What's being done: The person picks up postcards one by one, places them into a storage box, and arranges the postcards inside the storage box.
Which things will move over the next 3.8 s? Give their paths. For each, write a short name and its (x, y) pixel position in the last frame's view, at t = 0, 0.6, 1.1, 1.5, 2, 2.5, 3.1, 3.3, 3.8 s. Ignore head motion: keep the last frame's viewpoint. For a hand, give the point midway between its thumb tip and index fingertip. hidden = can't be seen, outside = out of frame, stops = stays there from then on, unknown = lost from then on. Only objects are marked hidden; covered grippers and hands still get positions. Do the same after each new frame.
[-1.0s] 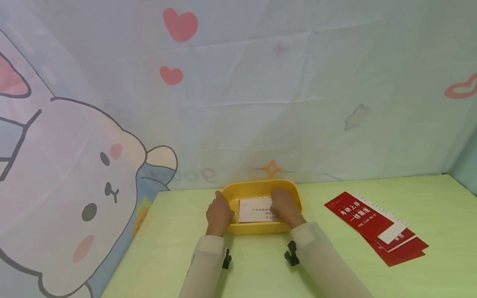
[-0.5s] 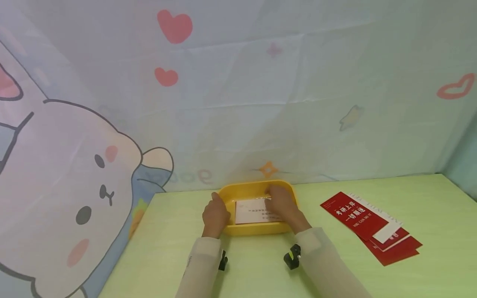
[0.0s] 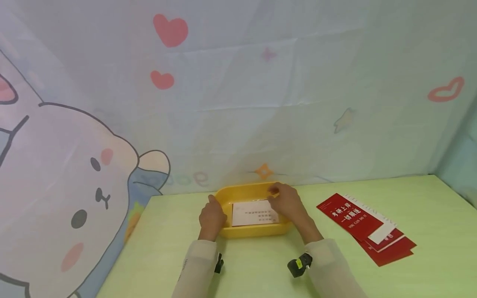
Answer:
right hand: (272, 190) (291, 186) (308, 193) (325, 199) (346, 207) (354, 210) stops

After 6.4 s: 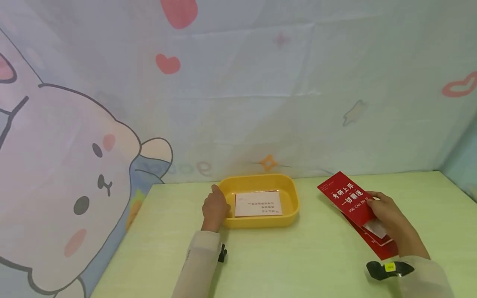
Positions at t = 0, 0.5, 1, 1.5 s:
red postcard with white lettering: (351, 199) (351, 186) (339, 184) hidden
right hand: (366, 192) (363, 183) (349, 180) unknown

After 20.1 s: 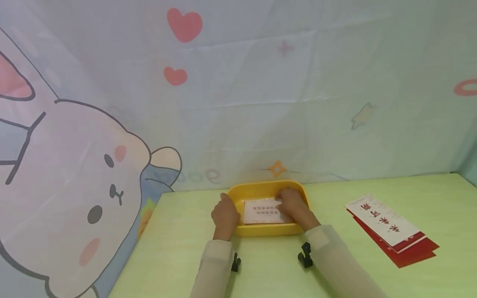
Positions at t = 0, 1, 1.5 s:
right hand: (282, 199) (278, 188) (282, 181)

